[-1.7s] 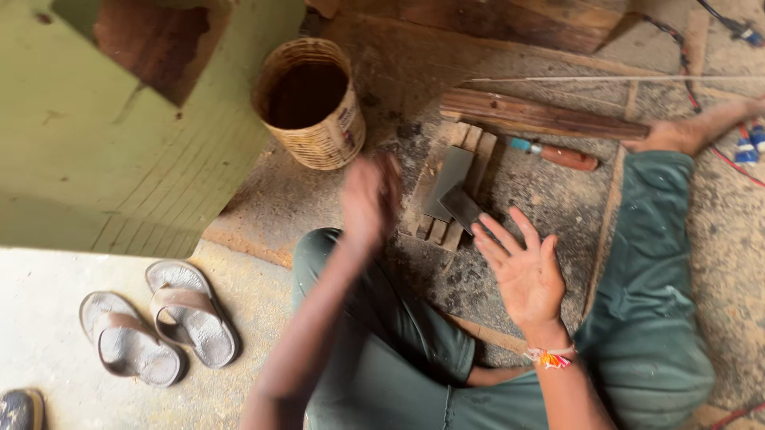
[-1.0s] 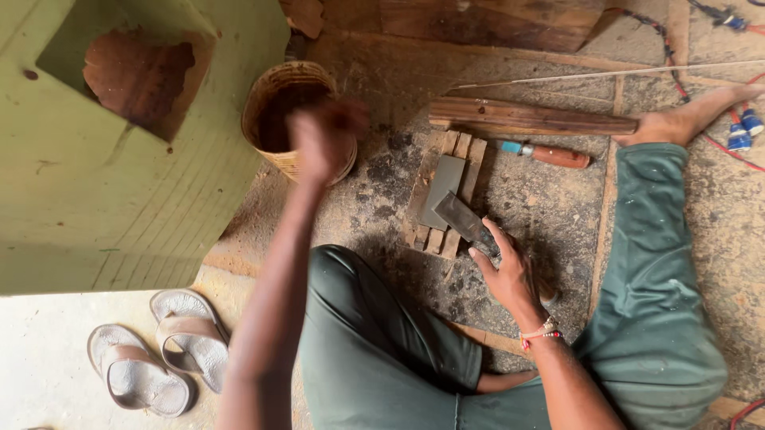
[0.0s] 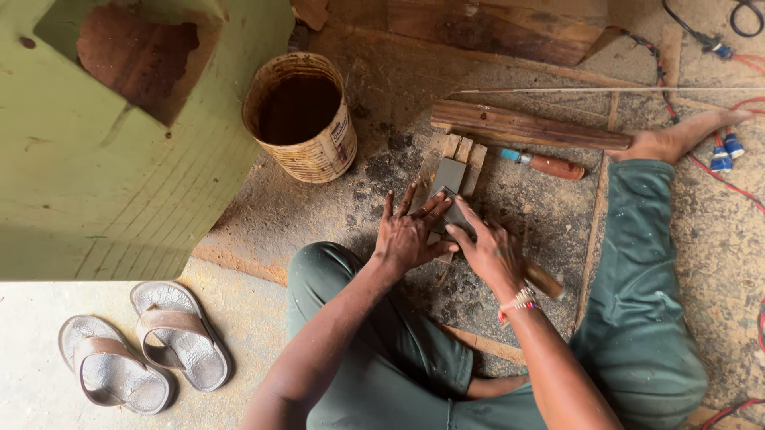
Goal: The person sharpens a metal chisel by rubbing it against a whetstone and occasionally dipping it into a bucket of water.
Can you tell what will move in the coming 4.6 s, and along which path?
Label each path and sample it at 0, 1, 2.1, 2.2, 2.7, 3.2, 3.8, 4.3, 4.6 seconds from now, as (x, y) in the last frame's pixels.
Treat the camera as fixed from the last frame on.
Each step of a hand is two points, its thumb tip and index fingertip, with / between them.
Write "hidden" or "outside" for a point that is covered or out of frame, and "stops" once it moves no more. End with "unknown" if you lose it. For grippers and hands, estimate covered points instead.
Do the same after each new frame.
wide metal chisel with wooden handle: (495, 241) (500, 209) (501, 212) (491, 249) (490, 243) (491, 235) (486, 277) (486, 269) (508, 213)
left hand: (457, 250)/(445, 198) (463, 218)/(456, 172) (466, 216)/(455, 178) (455, 260)/(457, 201) (460, 255)/(458, 186) (466, 238)/(466, 180) (453, 275)/(453, 216) (438, 280)/(448, 218) (463, 223)/(453, 185)
right hand: (451, 227)/(461, 195) (451, 187)/(458, 162) (461, 191)/(468, 169) (457, 227)/(460, 199) (455, 220)/(459, 197) (458, 208)/(464, 181) (454, 249)/(455, 218) (450, 240)/(450, 208) (452, 199)/(456, 182)

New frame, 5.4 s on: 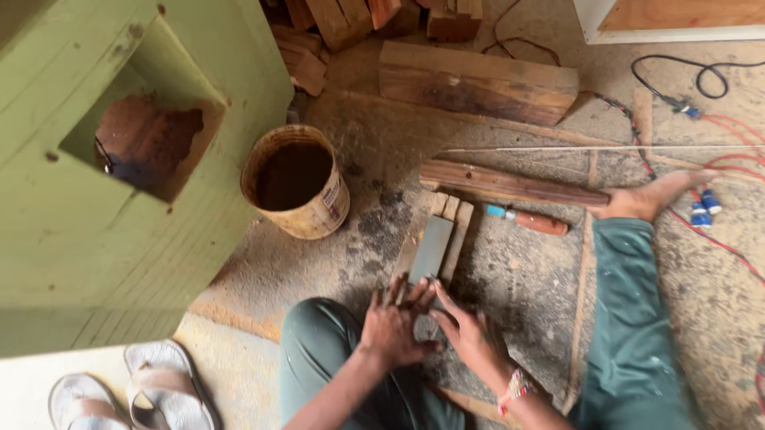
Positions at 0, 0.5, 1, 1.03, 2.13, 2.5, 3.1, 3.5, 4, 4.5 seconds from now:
wide metal chisel with wooden handle: (472, 340) (471, 340) (469, 328) (468, 342) (466, 344) (485, 230) (487, 349) (490, 360) (490, 368) (489, 374)
left hand: (436, 349)/(431, 285) (437, 340)/(436, 277) (437, 329)/(435, 273) (436, 335)/(433, 279) (434, 345)/(431, 286) (466, 222)/(463, 172) (448, 306)/(444, 305) (445, 317)/(440, 319) (449, 325)/(442, 329) (452, 329)/(442, 333)
right hand: (435, 303)/(438, 269) (435, 305)/(443, 276) (436, 301)/(441, 271) (435, 306)/(439, 275) (431, 304)/(441, 274) (465, 218)/(493, 192) (462, 347)/(474, 310) (466, 357)/(474, 319) (464, 366)/(471, 329) (462, 371)/(471, 334)

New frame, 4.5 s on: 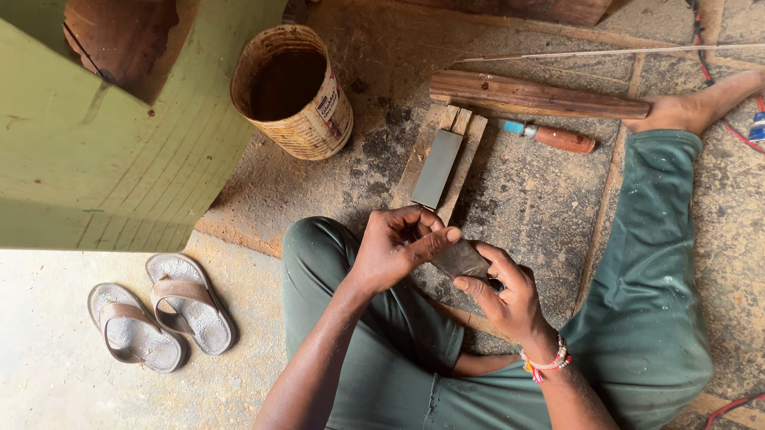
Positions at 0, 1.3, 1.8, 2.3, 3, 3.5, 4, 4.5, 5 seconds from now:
wide metal chisel with wooden handle: (488, 282) (459, 241) (542, 184) (528, 191) (482, 224) (476, 254) (479, 267) (480, 260) (488, 259)
left hand: (451, 236)/(441, 241) (424, 181)/(424, 179) (470, 156)/(427, 110) (433, 176)/(404, 141) (490, 212)/(487, 203) (509, 257)/(493, 242) (509, 264)/(472, 248) (500, 285)/(510, 243) (489, 252)/(484, 250)
right hand: (460, 281)/(473, 246) (468, 292)/(461, 276) (518, 238)/(544, 215) (513, 238)/(533, 219) (499, 267)/(511, 239) (507, 289)/(510, 270) (507, 310)/(510, 288) (514, 296)/(518, 278) (524, 305)/(529, 287)

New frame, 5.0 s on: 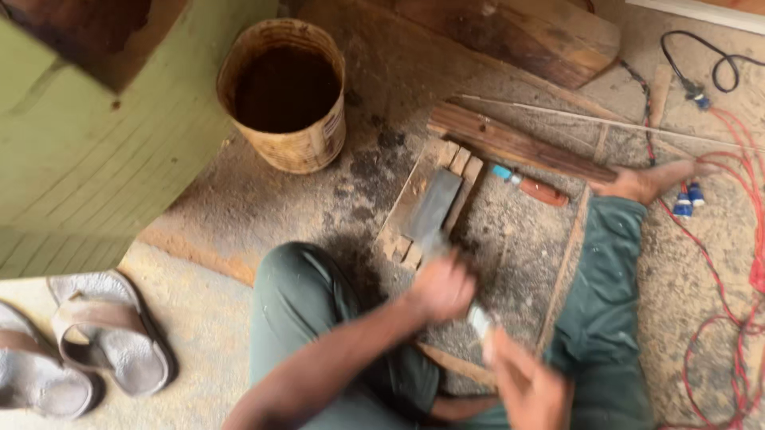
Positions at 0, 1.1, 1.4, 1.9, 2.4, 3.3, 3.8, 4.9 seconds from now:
wide metal chisel with wooden handle: (464, 296) (448, 304) (486, 222) (482, 224) (484, 214) (486, 239) (484, 239) (498, 215)
left hand: (463, 288)/(459, 285) (447, 295)/(446, 278) (487, 220)/(477, 216) (483, 226)/(477, 217) (486, 206)/(479, 197) (489, 241)/(480, 232) (481, 246)/(474, 235) (499, 216)/(489, 214)
right hand: (499, 349)/(504, 331) (491, 310)/(497, 289) (517, 263)/(518, 240) (516, 268)/(519, 243) (509, 255)/(515, 233) (522, 284)/(526, 267) (517, 274)/(521, 256) (528, 254)/(536, 237)

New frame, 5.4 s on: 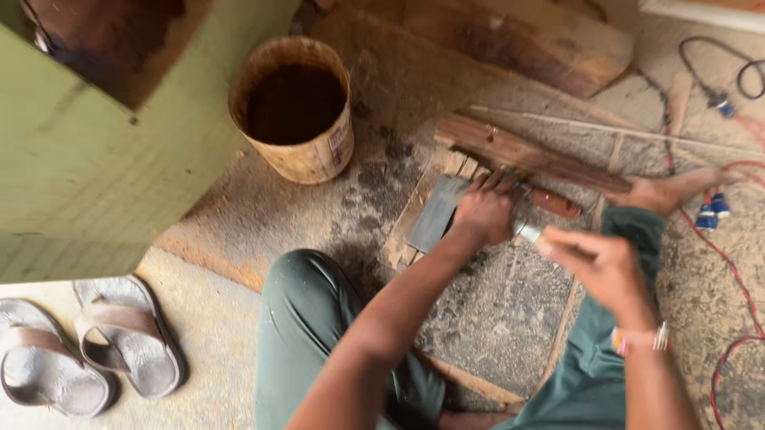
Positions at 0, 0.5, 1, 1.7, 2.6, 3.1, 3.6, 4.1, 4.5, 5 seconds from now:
wide metal chisel with wooden handle: (506, 219) (496, 277) (479, 289) (530, 288) (509, 298) (474, 277) (484, 270) (497, 240) (480, 281) (470, 291)
grey rectangular whetstone: (435, 216) (435, 216) (435, 216) (433, 215) (422, 237) (438, 213) stops
left hand: (509, 220)/(526, 184) (460, 220)/(426, 185) (432, 213)/(418, 192) (449, 175)/(425, 164) (420, 269)/(394, 229) (441, 254)/(414, 218) (447, 275)/(439, 210) (465, 247)/(450, 191) (447, 298)/(441, 228) (435, 293)/(431, 237)
right hand: (546, 254)/(547, 233) (518, 335)/(535, 319) (499, 346)/(517, 328) (493, 346)/(491, 327) (496, 305)/(494, 308) (455, 278)/(469, 239) (450, 244)/(463, 212) (457, 215)/(459, 189) (438, 257)/(445, 229) (442, 265)/(451, 238)

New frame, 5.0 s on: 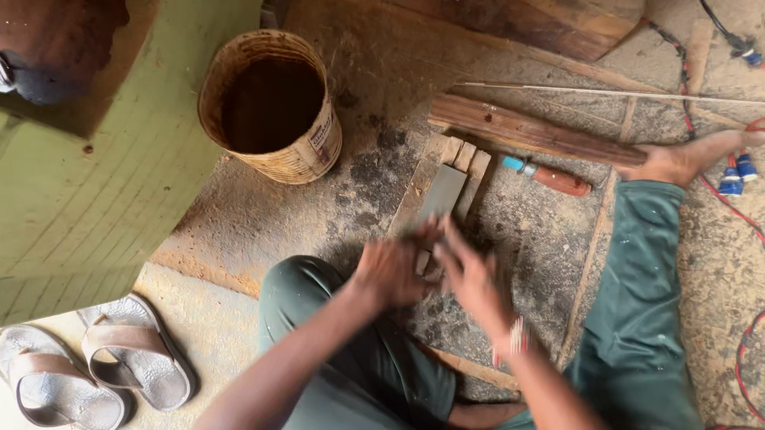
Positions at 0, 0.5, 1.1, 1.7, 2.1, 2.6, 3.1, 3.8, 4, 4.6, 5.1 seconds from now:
wide metal chisel with wooden handle: (476, 281) (470, 285) (482, 247) (509, 213) (490, 246) (489, 250) (492, 254) (502, 196) (504, 224) (536, 237) (530, 215)
left hand: (439, 286)/(431, 227) (432, 288)/(443, 231) (451, 242)/(452, 214) (466, 223)/(448, 184) (448, 253)/(437, 213) (445, 253)/(448, 209) (450, 256)/(445, 212) (471, 177)/(462, 142) (467, 218)/(469, 181) (480, 264)/(474, 196) (497, 241)/(481, 177)
right hand: (445, 256)/(453, 226) (438, 261)/(448, 227) (453, 218)/(465, 183) (447, 185)/(454, 159) (441, 231)/(447, 199) (452, 230)/(455, 201) (451, 233)/(453, 202) (479, 159)/(500, 128) (495, 203)/(500, 176) (485, 235)/(489, 197) (486, 208)/(483, 179)

